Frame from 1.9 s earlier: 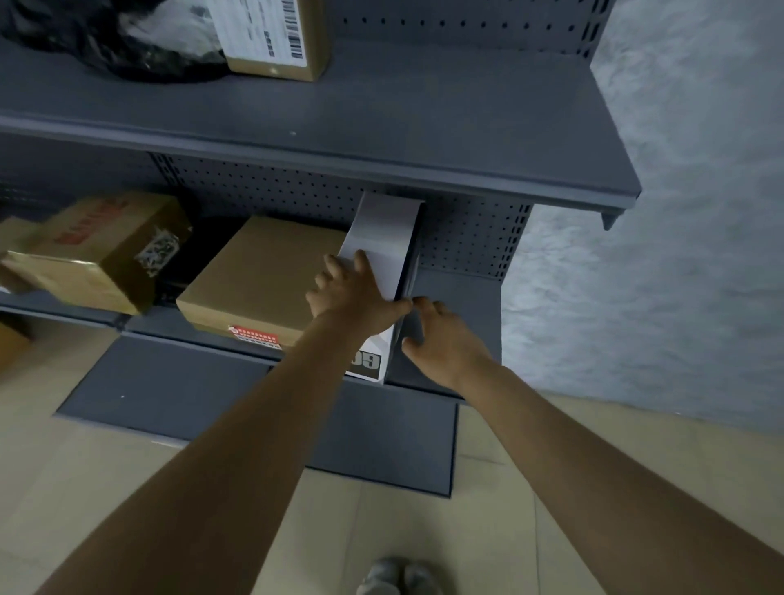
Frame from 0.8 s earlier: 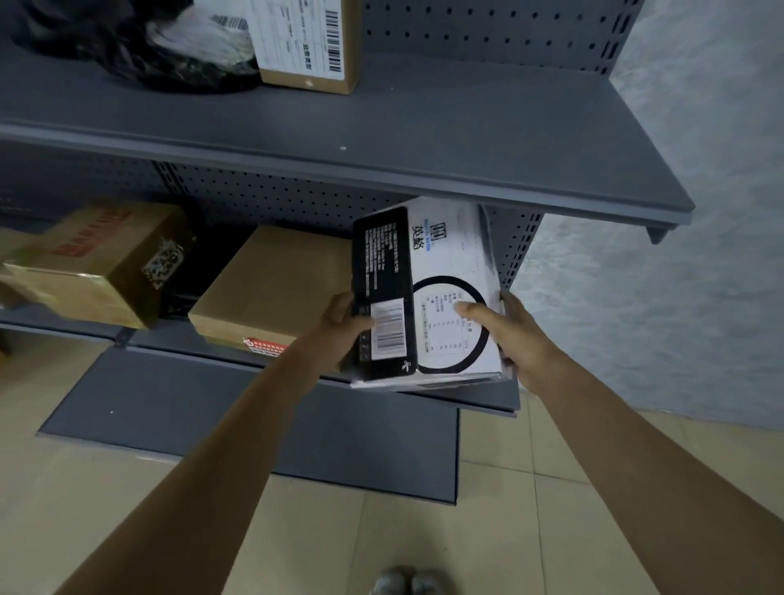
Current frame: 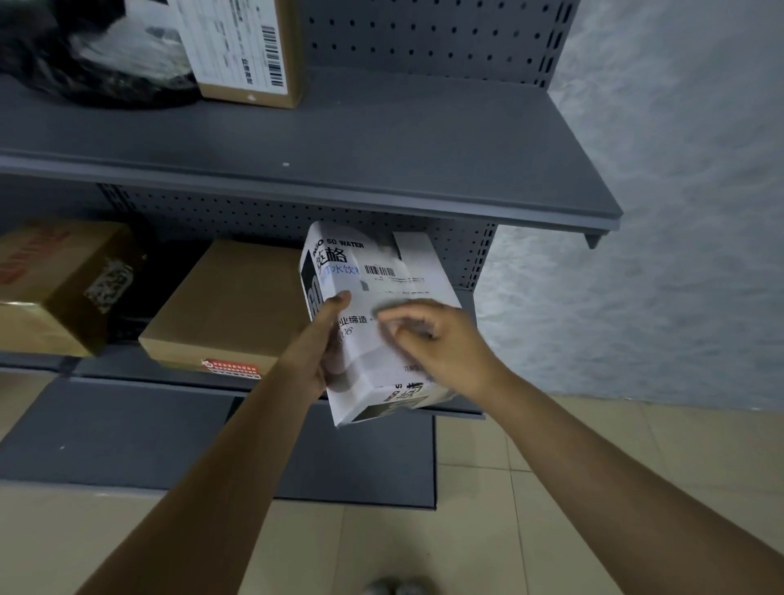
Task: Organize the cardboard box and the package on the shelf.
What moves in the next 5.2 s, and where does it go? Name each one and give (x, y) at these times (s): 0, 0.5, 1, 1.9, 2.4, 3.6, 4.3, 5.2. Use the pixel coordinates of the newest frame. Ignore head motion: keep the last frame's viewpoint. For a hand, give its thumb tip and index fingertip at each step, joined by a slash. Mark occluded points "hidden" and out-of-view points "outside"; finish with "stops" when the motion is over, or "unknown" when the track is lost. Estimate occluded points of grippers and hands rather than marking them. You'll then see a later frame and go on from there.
white printed carton: (380, 321) (405, 324) (418, 328) (416, 339) (418, 344) (448, 342) stops
wide brown box with red sticker: (227, 309) (227, 309) (227, 309) (227, 309) (227, 309) (183, 291) (147, 291) (244, 310)
left hand: (358, 292)/(353, 329) (333, 310)/(361, 318) (371, 314)/(369, 323) (380, 333)/(352, 324) (331, 321)/(316, 300) (142, 327)/(130, 314) (144, 275)/(145, 285) (182, 317)/(186, 312)
right hand: (390, 331)/(377, 313) (462, 320)/(436, 330) (472, 331)/(446, 334) (451, 348)/(452, 345) (422, 327)/(445, 288) (243, 294)/(278, 291) (123, 322)/(118, 304) (290, 326)/(318, 333)

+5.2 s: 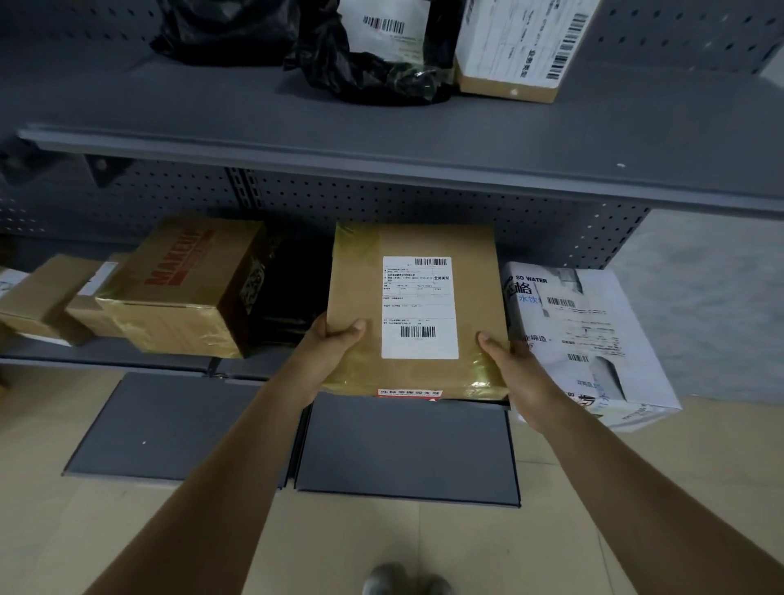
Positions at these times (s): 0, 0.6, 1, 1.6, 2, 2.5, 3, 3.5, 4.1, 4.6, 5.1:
wide brown box with red sticker: (414, 312) (429, 332) (444, 330) stops
black plastic package with white label: (294, 288) (294, 288) (302, 289) (303, 283) (265, 259) (275, 276) (291, 268) (302, 237) (251, 230) stops
brown box with red MAKEUP print: (186, 285) (186, 285) (186, 285) (186, 285) (186, 285) (186, 285) (186, 285) (186, 285) (198, 286) (170, 264) (168, 252)
left hand: (365, 320)/(352, 313) (357, 323)/(333, 310) (297, 313)/(273, 292) (279, 294)/(280, 290) (285, 261)/(285, 261) (266, 269)/(280, 279) (282, 284)/(261, 271) (303, 285)/(279, 237) (142, 273)/(125, 278) (87, 263)/(103, 266) (106, 259)/(131, 235)
right hand: (474, 329)/(481, 335) (435, 332)/(456, 289) (304, 291)/(336, 286) (286, 290)/(310, 300) (247, 308)/(268, 279) (294, 303)/(318, 295) (299, 311)/(322, 302) (300, 290)/(321, 262) (201, 288)/(234, 305) (157, 275)/(205, 286) (112, 287)/(222, 244)

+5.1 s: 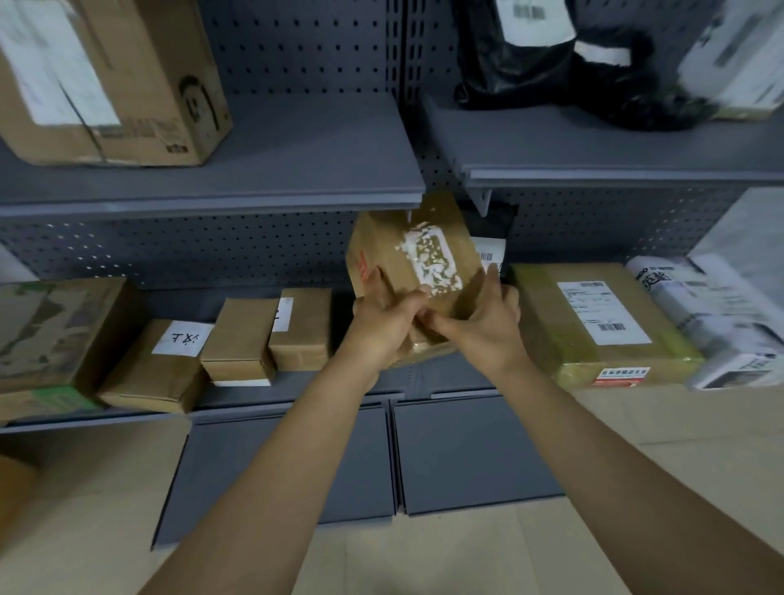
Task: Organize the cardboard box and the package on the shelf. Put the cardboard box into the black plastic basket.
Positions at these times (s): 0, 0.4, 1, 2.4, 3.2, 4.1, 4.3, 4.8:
brown box with red MAKEUP print: (414, 276) (448, 309) (420, 308) hidden hidden hidden hidden hidden
left hand: (430, 282)/(393, 263) (415, 279)/(407, 307) (372, 316)/(381, 325) unknown
right hand: (419, 309)/(484, 261) (409, 353)/(411, 297) (473, 326)/(471, 320) unknown

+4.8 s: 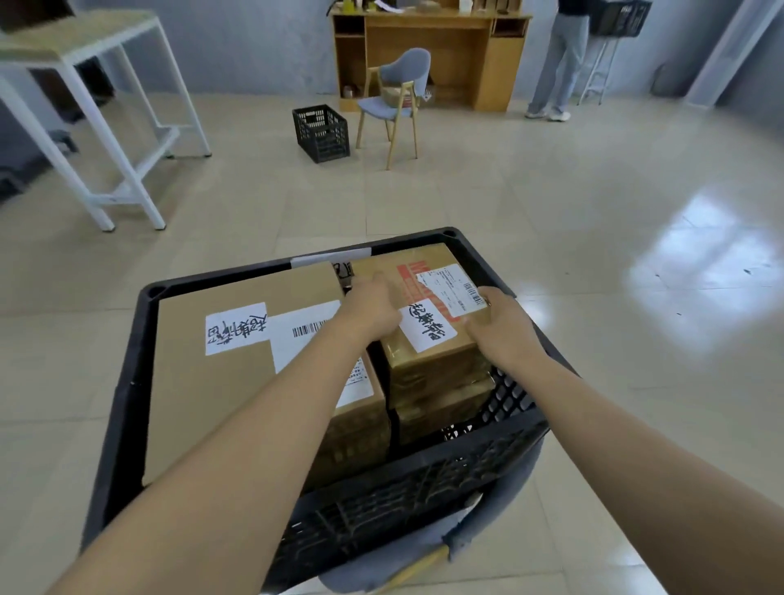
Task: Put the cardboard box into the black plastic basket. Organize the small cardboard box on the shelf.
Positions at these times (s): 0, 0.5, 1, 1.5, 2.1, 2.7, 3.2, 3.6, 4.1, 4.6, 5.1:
brown box with red MAKEUP print: (424, 314) (447, 315) hidden hidden hidden hidden hidden hidden hidden hidden hidden
left hand: (394, 309)/(383, 284) (207, 339)/(182, 302) unknown
right hand: (468, 315)/(470, 296) (282, 325)/(260, 282) unknown

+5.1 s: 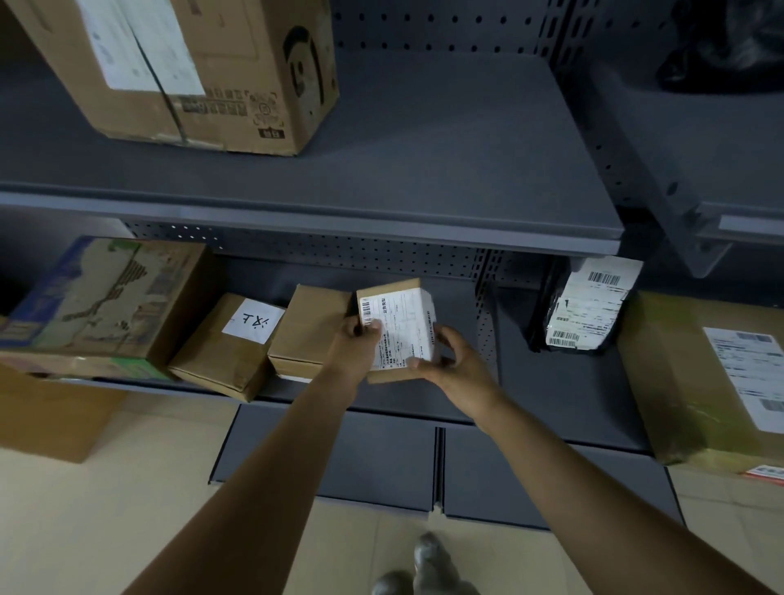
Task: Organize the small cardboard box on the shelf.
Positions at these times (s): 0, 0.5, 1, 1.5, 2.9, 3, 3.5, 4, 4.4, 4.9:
small taped cardboard box: (397, 329) (407, 338) (410, 315) (390, 331) stops
small cardboard box with shipping label: (307, 330) (307, 330) (307, 330) (322, 335) (298, 314) (292, 314) (222, 308) (267, 327) (304, 315) (299, 312)
small flat box with handwritten notes: (228, 345) (228, 345) (228, 345) (228, 345) (228, 345) (228, 345) (228, 345) (228, 345) (228, 345) (244, 345)
left hand: (377, 321)/(378, 322) (365, 325)/(384, 331) (385, 333)/(370, 323) (338, 321)/(317, 317) (280, 324)/(287, 319) (281, 307)/(293, 322) (192, 284)/(268, 295) (282, 310)/(286, 307) (311, 334)/(311, 306) (240, 331)/(215, 308)
right hand: (409, 362)/(426, 324) (407, 351)/(424, 316) (415, 366)/(427, 320) (395, 383)/(395, 396) (267, 343)/(355, 311) (269, 350)/(360, 301) (225, 335)/(286, 295) (323, 343)/(328, 317) (325, 354)/(345, 329) (296, 367)/(302, 365)

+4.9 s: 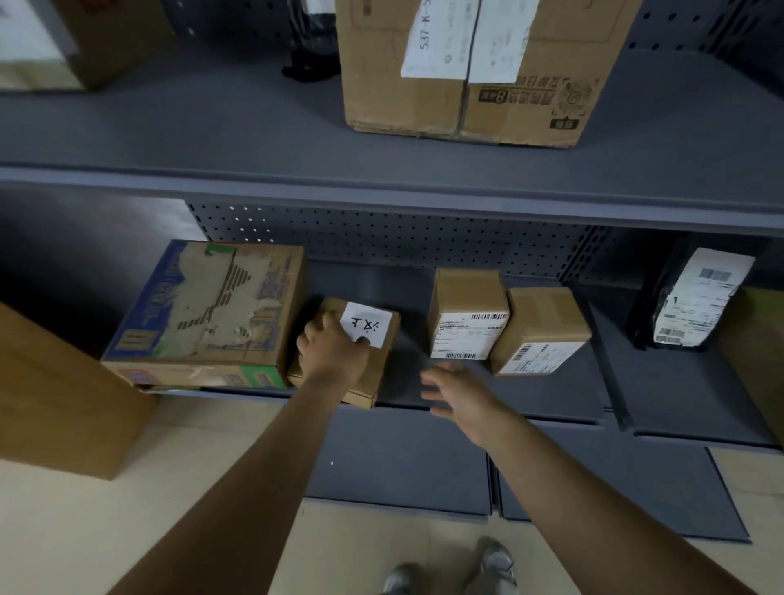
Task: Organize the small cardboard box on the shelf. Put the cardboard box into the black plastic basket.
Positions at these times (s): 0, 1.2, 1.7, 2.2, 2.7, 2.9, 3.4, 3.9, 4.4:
small flat box with handwritten notes: (349, 350) (344, 301) (364, 297) (355, 314) (378, 291) (393, 321) (593, 359) outside hidden
left hand: (362, 336)/(327, 312) (326, 274)/(319, 283) (328, 300)/(334, 287) (325, 328)/(326, 306) (334, 285)/(295, 274) (383, 295)/(375, 280) (516, 318)/(509, 316) outside unknown
right hand: (422, 371)/(422, 369) (385, 318)/(395, 297) (396, 313)/(395, 303) (398, 338)/(406, 318) (404, 276)/(412, 255) (418, 271)/(439, 236) (666, 372)/(641, 358) unknown

